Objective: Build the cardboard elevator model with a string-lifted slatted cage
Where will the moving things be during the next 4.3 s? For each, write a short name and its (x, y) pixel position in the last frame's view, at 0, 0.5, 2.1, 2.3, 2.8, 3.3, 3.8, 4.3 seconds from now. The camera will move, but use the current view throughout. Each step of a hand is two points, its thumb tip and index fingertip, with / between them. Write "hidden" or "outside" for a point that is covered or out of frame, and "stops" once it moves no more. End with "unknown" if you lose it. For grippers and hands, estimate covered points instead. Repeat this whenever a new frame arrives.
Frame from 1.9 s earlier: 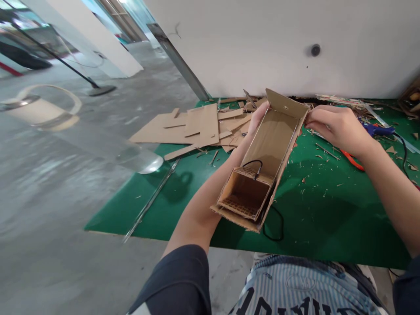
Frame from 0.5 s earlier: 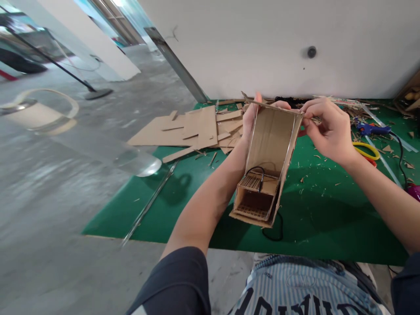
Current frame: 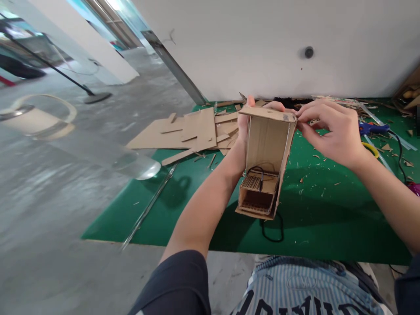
cardboard elevator model with string: (265, 163) (267, 160) (292, 147) (292, 147) (295, 146) stops
left hand: (244, 95)/(278, 109) (241, 91)/(276, 105) (276, 82)/(290, 88) (278, 84)/(294, 90) (278, 75)/(295, 94) (279, 72)/(298, 96) (287, 74)/(301, 97) (291, 78)/(302, 100)
right hand: (300, 125)/(295, 128) (297, 124)/(287, 121) (313, 110)/(311, 99) (312, 112)/(311, 101) (311, 101)/(311, 110) (313, 103)/(312, 110) (315, 107)/(315, 111) (314, 105)/(311, 108)

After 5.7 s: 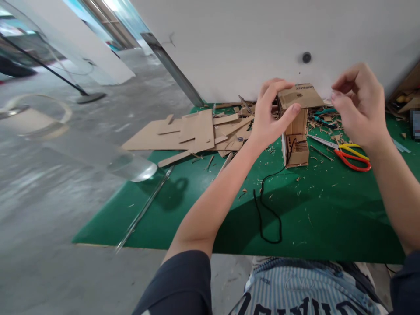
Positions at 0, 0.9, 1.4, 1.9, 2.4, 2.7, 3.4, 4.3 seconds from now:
cardboard elevator model with string: (296, 124) (295, 122) (296, 122) (313, 142) (313, 154) stops
left hand: (301, 104)/(297, 89) (299, 106)/(295, 91) (299, 103)/(296, 93) (293, 91)/(297, 98) (294, 93)/(298, 115) (300, 106)/(299, 121) (299, 106)/(307, 107) (304, 104)/(308, 107)
right hand: (327, 97)/(327, 95) (306, 110)/(309, 96) (308, 112)/(312, 85) (310, 105)/(305, 97) (317, 105)/(303, 103) (307, 117)/(299, 116) (302, 112)/(302, 115) (310, 111)/(302, 115)

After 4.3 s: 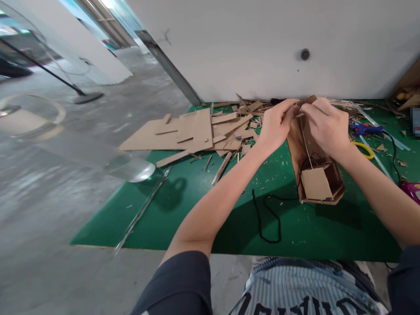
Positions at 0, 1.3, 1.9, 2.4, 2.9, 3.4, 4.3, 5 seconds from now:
right hand: (309, 109)/(300, 113) (309, 109)/(306, 109) (300, 110)/(301, 119) (298, 108)/(300, 115) (300, 109)/(299, 116) (305, 101)/(300, 117) (302, 102)/(300, 120) (302, 109)/(308, 101)

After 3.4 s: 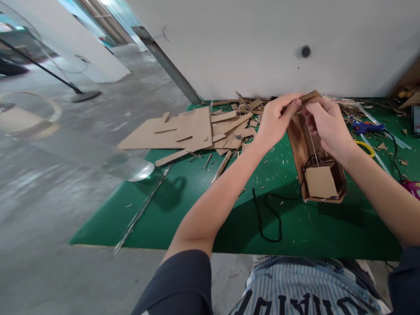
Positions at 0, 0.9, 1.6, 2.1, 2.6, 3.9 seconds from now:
cardboard elevator model with string: (315, 150) (315, 150) (316, 149) (315, 151) (315, 152) (309, 134)
left hand: (305, 100)/(310, 97) (304, 107)/(308, 99) (307, 106)/(309, 102) (304, 104)/(307, 100) (307, 104)/(308, 102) (315, 111)/(313, 99)
right hand: (306, 99)/(301, 115) (303, 100)/(301, 118) (303, 107)/(310, 99) (306, 105)/(309, 102) (307, 104)/(309, 101) (317, 106)/(309, 95)

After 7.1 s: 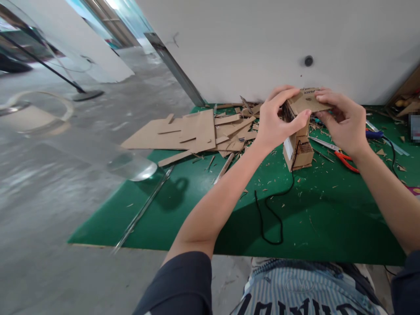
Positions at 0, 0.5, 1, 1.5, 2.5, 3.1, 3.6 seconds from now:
cardboard elevator model with string: (301, 129) (300, 129) (301, 132) (299, 123) (297, 125) (312, 124) (312, 121)
left hand: (310, 114)/(302, 94) (310, 114)/(303, 94) (309, 111)/(303, 94) (311, 114)/(299, 86) (291, 110)/(293, 79) (303, 132)/(306, 89) (296, 95)/(297, 107)
right hand: (316, 113)/(313, 101) (318, 112)/(310, 109) (322, 110)/(309, 108) (314, 120)/(311, 99) (320, 96)/(314, 93) (329, 86)/(323, 84) (328, 92)/(323, 84)

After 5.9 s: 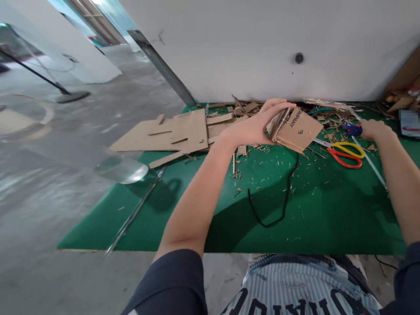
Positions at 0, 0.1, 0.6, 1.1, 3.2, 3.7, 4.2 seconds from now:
cardboard elevator model with string: (294, 129) (290, 128) (281, 129) (283, 127) (296, 116) (301, 114) (301, 116)
blue hot glue gun: (355, 130) (353, 130) (376, 93) (397, 62) (341, 107) (345, 100) (344, 101)
left hand: (282, 149)/(295, 108) (278, 145)/(291, 103) (268, 143)/(284, 105) (273, 138)/(283, 105) (298, 136)/(276, 81) (300, 137)/(289, 96) (299, 139)/(288, 94)
right hand: (354, 134)/(359, 128) (357, 133)/(355, 131) (385, 97)/(392, 87) (367, 60)/(370, 61) (310, 117)/(310, 112) (313, 115)/(314, 109) (313, 118)/(313, 113)

